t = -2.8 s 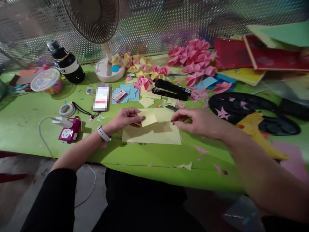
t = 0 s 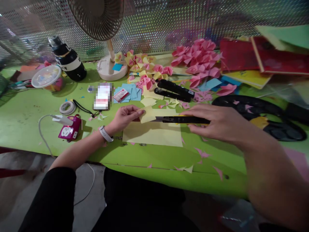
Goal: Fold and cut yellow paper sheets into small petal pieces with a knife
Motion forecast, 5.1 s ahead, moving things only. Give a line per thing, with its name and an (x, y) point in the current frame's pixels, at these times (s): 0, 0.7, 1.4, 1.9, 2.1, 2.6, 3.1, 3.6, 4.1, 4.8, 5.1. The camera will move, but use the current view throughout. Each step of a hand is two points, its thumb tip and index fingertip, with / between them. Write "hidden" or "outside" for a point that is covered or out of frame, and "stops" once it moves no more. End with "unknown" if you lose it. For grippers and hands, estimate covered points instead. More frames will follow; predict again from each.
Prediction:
yellow and black utility knife: (187, 120) (176, 125) (192, 120) (202, 116) (205, 115) (212, 115) stops
large yellow paper sheet: (153, 130) (153, 130) (153, 130) (153, 130) (153, 130) (153, 128) (147, 127) (147, 128) (148, 127) (150, 127) (146, 124)
small yellow paper piece: (148, 115) (149, 116) (147, 102) (149, 100) stops
left hand: (145, 112)/(142, 115) (145, 111)/(141, 115) (144, 101)/(141, 97) (147, 97)/(142, 94) (150, 93)/(142, 95) (139, 120)/(141, 111) (140, 138)/(143, 118) (139, 136)/(144, 120) (135, 126)/(137, 126) (148, 157)/(151, 128) (148, 156)/(148, 126)
right hand: (188, 123)/(177, 117) (177, 128)/(167, 122) unknown

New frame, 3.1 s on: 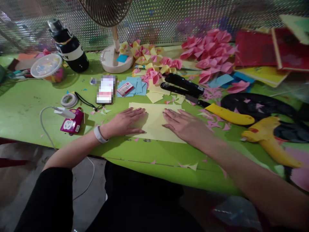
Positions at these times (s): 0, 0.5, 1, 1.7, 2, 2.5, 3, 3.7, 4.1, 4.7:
large yellow paper sheet: (154, 122) (153, 123) (156, 123) (158, 125) (154, 122) (154, 123) (154, 123) (154, 122) (154, 123) (157, 117)
left hand: (144, 134)/(148, 113) (143, 132)/(148, 115) (139, 121)/(141, 121) (152, 153)/(156, 124) (151, 152)/(153, 122) (150, 151)/(152, 122) (151, 150)/(153, 122) (151, 148)/(153, 122) (150, 149)/(153, 121) (150, 147)/(155, 116)
right hand: (164, 128)/(159, 114) (162, 126)/(158, 117) (168, 127)/(163, 123) (172, 123)/(170, 115) (160, 142)/(158, 120) (159, 146)/(157, 121) unknown

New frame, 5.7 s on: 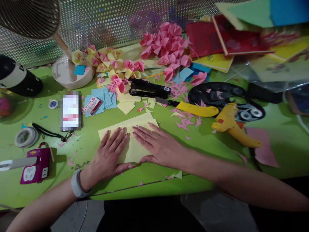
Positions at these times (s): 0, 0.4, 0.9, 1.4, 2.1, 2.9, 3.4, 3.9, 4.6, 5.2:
yellow and black utility knife: (188, 108) (188, 108) (188, 108) (188, 108) (188, 108) (188, 108) (188, 108) (188, 108) (184, 106) (178, 124)
large yellow paper sheet: (131, 138) (131, 143) (133, 143) (130, 151) (133, 139) (136, 144) (135, 143) (134, 144) (132, 142) (134, 141)
left hand: (134, 167)/(130, 135) (126, 173)/(121, 136) (117, 175)/(112, 139) (116, 177)/(111, 140) unknown
right hand: (140, 161)/(132, 134) (148, 161)/(140, 133) (161, 157)/(155, 128) (119, 143)/(134, 141) (145, 137)/(162, 136) (153, 139)/(171, 137) (153, 137)/(171, 136) (158, 140)/(172, 139) (181, 110)/(178, 102) (185, 117)/(172, 109)

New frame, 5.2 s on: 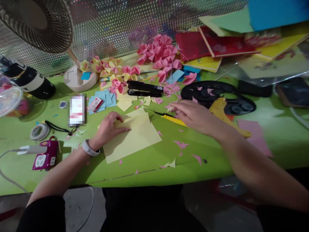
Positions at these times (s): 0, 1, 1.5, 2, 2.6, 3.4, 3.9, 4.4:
yellow and black utility knife: (171, 119) (170, 112) (169, 114) (168, 114) (168, 120) (168, 126) (164, 130) (159, 131)
left hand: (128, 129)/(121, 122) (129, 131)/(123, 128) (128, 129)/(123, 126) (128, 130)/(124, 124) (132, 146)/(140, 126) stops
right hand: (176, 111)/(166, 106) (171, 114)/(167, 109) (171, 115)/(166, 111) (169, 115)/(164, 112) (168, 122)/(164, 120) (170, 130)/(164, 125) (167, 134)/(162, 128) (162, 135)/(156, 128)

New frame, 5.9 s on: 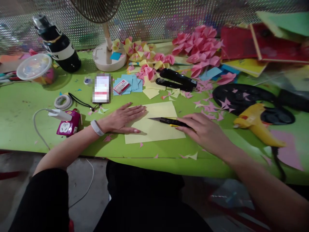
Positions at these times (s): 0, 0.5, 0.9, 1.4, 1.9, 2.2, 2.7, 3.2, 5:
yellow and black utility knife: (174, 122) (167, 121) (162, 121) (159, 123) (153, 123) (151, 124) (148, 124) (143, 123) (234, 121)
large yellow paper sheet: (152, 123) (151, 123) (149, 124) (148, 126) (147, 127) (146, 127) (145, 128) (145, 128) (158, 127)
left hand: (139, 133)/(148, 111) (138, 134)/(147, 110) (138, 134)/(147, 111) (132, 117)/(137, 110) (127, 112)/(127, 112) stops
right hand: (179, 127)/(172, 121) (168, 124)/(165, 120) (165, 125)/(162, 120) (164, 127)/(161, 122) (158, 126)/(156, 121) (157, 127)/(156, 122) (153, 127)/(151, 122) (150, 125)/(146, 121) (159, 108)/(164, 113)

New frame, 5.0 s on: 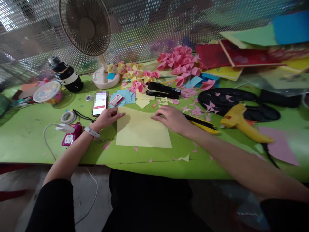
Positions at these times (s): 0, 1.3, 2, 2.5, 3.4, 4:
yellow paper strip: (139, 114) (146, 111) (156, 112) (158, 116) (158, 118) (159, 120)
right hand: (151, 117)/(156, 121) (158, 124)/(151, 118) (157, 114)/(160, 119) (159, 109)/(163, 110) (159, 110)/(163, 113) (158, 112)/(159, 114)

